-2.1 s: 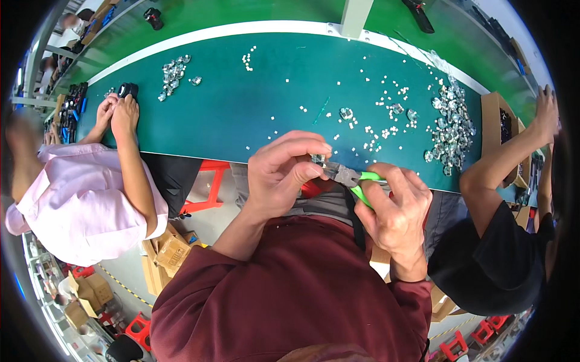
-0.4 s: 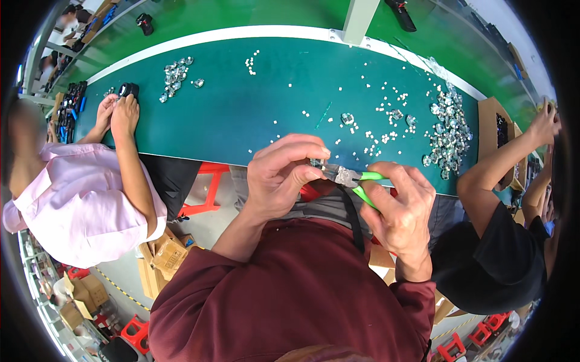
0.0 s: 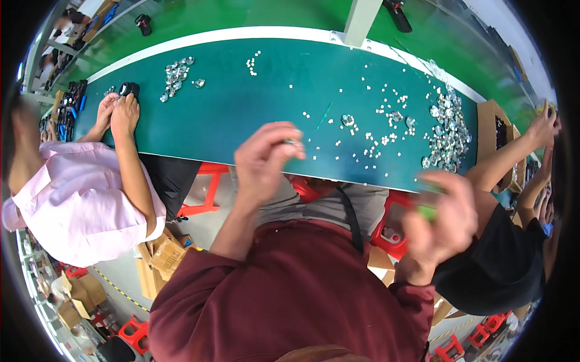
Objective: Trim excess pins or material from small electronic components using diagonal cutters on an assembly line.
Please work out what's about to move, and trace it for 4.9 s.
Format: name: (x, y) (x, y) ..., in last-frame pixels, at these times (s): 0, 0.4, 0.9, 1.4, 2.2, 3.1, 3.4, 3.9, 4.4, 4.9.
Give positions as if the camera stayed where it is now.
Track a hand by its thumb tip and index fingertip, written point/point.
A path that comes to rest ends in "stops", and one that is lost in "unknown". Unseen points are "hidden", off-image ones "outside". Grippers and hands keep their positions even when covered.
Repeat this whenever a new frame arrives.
green-handled diagonal cutters: (426, 199) (360, 175) (342, 176) (344, 179) (349, 179) (403, 127) (397, 109) (407, 124) (404, 131) (414, 127)
small round silver electronic component: (292, 145) (292, 155) (300, 163) (305, 166) (306, 166) (245, 150) (240, 138) (190, 92) (187, 91) (184, 90)
left hand: (303, 156)/(307, 142) (293, 171)/(292, 145) (305, 179)/(301, 152) (310, 178)/(310, 154) (311, 178)/(311, 158) (248, 160)/(245, 137) (244, 144)/(237, 132) (199, 92)/(192, 88) (193, 94)/(187, 89) (357, 143)/(359, 114)
right hand: (411, 202)/(418, 194) (370, 194)/(367, 178) (357, 195)/(350, 178) (355, 198)/(354, 182) (362, 199)/(360, 182) (405, 144)/(403, 134) (403, 130)/(402, 117) (408, 133)/(408, 117) (404, 136)/(404, 120) (407, 132)/(416, 114)

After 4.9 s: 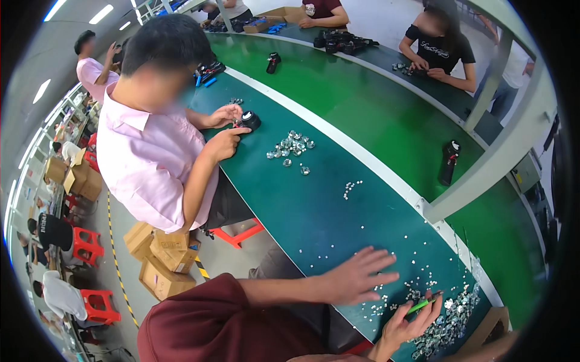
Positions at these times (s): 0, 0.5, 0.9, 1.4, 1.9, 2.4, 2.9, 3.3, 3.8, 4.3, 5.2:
green-handled diagonal cutters: (422, 304) (420, 304) (421, 305) (419, 303) (418, 305) (418, 300) (419, 302) (414, 318) (400, 296) (400, 305) (387, 324)
small round silver electronic component: hidden hidden hidden (375, 275) (377, 271) (379, 267) (382, 271) (380, 296) (385, 295) (387, 303) (380, 320)
left hand: (373, 292)/(390, 274) (387, 309)/(401, 293) (383, 314)/(392, 302) (376, 285)/(384, 275) (379, 288)/(389, 283) (373, 272)/(379, 261) (373, 276)/(380, 264) (374, 297)/(379, 291) (375, 297)/(379, 291) (382, 293)/(386, 292) (371, 316)/(378, 310)
right hand: (415, 305)/(431, 295) (415, 305)/(427, 295) (415, 306)/(428, 296) (414, 306)/(425, 295) (413, 309)/(423, 298) (409, 305)/(420, 296) (409, 307)/(420, 300) (400, 316)/(412, 307) (380, 300)/(389, 290) (379, 303)/(391, 297) (368, 318)/(380, 315)

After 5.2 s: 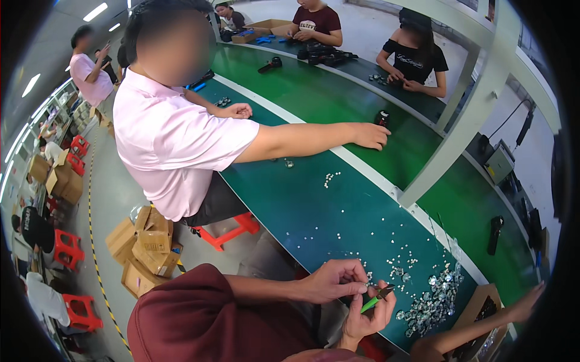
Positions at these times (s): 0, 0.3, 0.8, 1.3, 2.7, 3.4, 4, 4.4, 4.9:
green-handled diagonal cutters: (376, 299) (385, 304) (381, 315) (363, 291) (351, 288) (356, 285) (364, 288) (361, 278) (380, 270)
small round silver electronic component: (370, 288) (370, 291) (365, 303) (343, 276) (330, 255) (323, 242) (332, 256) hidden hidden
left hand: (360, 290)/(366, 284) (364, 298)/(378, 286) (357, 309)/(372, 296) (336, 280)/(345, 266) (327, 266)/(338, 249) (323, 253)/(330, 237) (336, 261)/(338, 248) stops
right hand: (357, 294)/(368, 290) (366, 296)/(378, 293) (360, 304)/(376, 303) (338, 288)/(351, 283) (335, 285)/(343, 279) (342, 291)/(351, 274) (348, 289)/(372, 275) (347, 282)/(366, 265) (365, 275)/(381, 259)

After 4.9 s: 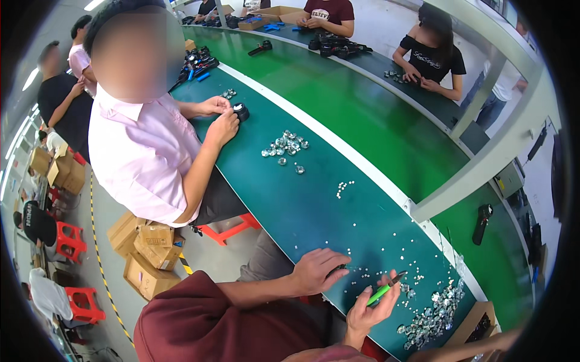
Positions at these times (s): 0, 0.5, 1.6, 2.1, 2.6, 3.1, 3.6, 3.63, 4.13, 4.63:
green-handled diagonal cutters: (387, 287) (377, 301) (337, 300) (332, 302) (330, 301) (337, 302) (336, 292) (338, 292) (328, 294) (331, 286)
small round silver electronic component: hidden hidden (324, 274) (320, 280) (317, 278) (327, 279) (331, 265) (334, 266) (321, 274) (326, 264)
left hand: (346, 273)/(348, 261) (346, 271)/(347, 260) (315, 282)/(327, 261) (312, 291)/(325, 269) (311, 287)/(321, 267) (320, 281)/(328, 267) (231, 80)/(239, 76) (248, 94)/(255, 88) (315, 283)/(330, 258) (262, 64)/(241, 54)
right hand: (372, 290)/(389, 277) (364, 301)/(378, 292) (337, 318)/(340, 302) (336, 322)/(340, 305) (337, 318)/(337, 304) (334, 322)/(337, 304) (336, 313)/(338, 297) (338, 313)/(339, 297) (330, 313)/(331, 297) (334, 303)/(332, 290)

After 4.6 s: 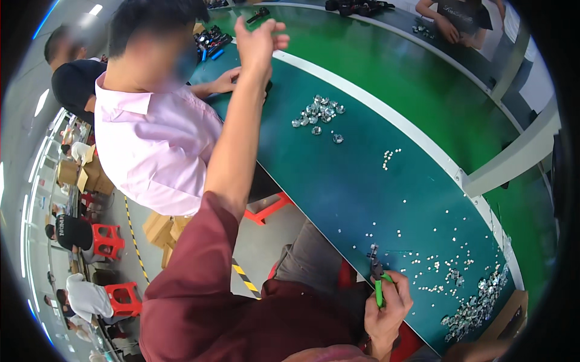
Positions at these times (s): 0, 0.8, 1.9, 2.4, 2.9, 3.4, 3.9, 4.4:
green-handled diagonal cutters: (378, 276) (381, 276) (362, 291) (357, 292) (355, 292) (354, 293) (353, 289) (352, 283)
small round silver electronic component: (373, 251) (374, 247) (349, 266) (342, 269) (337, 271) (333, 271) (336, 264) (336, 257)
left hand: (280, 28)/(254, 22) (372, 258)/(387, 237) (346, 275)/(361, 254) (337, 282)/(356, 257) (330, 287)/(349, 262) (329, 284)/(343, 265) (334, 271)/(344, 259) (334, 265)/(343, 255)
right hand: (380, 295)/(379, 280) (369, 293)/(381, 273) (361, 306)/(365, 294) (358, 311)/(362, 299) (360, 309)/(364, 299) (359, 305)/(361, 298) (358, 305)/(361, 294) (356, 300)/(357, 288)

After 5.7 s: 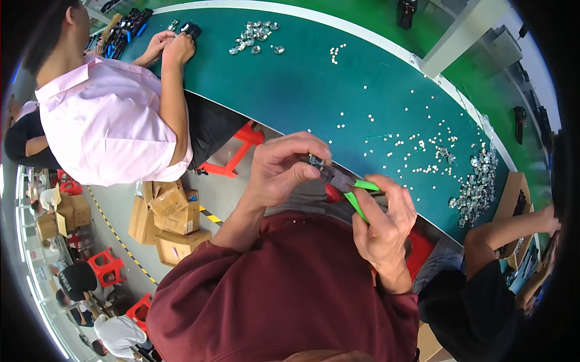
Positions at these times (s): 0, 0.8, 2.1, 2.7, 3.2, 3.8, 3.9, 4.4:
green-handled diagonal cutters: (350, 186) (351, 189) (426, 155) (418, 156) (416, 152) (442, 175) (443, 176) (443, 185)
small round silver electronic component: (315, 161) (320, 164) (264, 137) (268, 88) (250, 68) (233, 50) stops
left hand: (319, 176)/(325, 155) (324, 179)/(328, 159) (264, 152)/(268, 126) (285, 89)/(280, 80) (270, 46)/(268, 35) (420, 146)/(435, 128) (426, 165)/(444, 149) (430, 167)/(434, 163)
right hand: (363, 208)/(358, 189) (362, 206)/(359, 190) (423, 180)/(422, 154) (414, 173)/(421, 155) (405, 168)/(419, 149) (431, 177)/(437, 164) (431, 179)/(437, 165) (430, 182)/(436, 171)

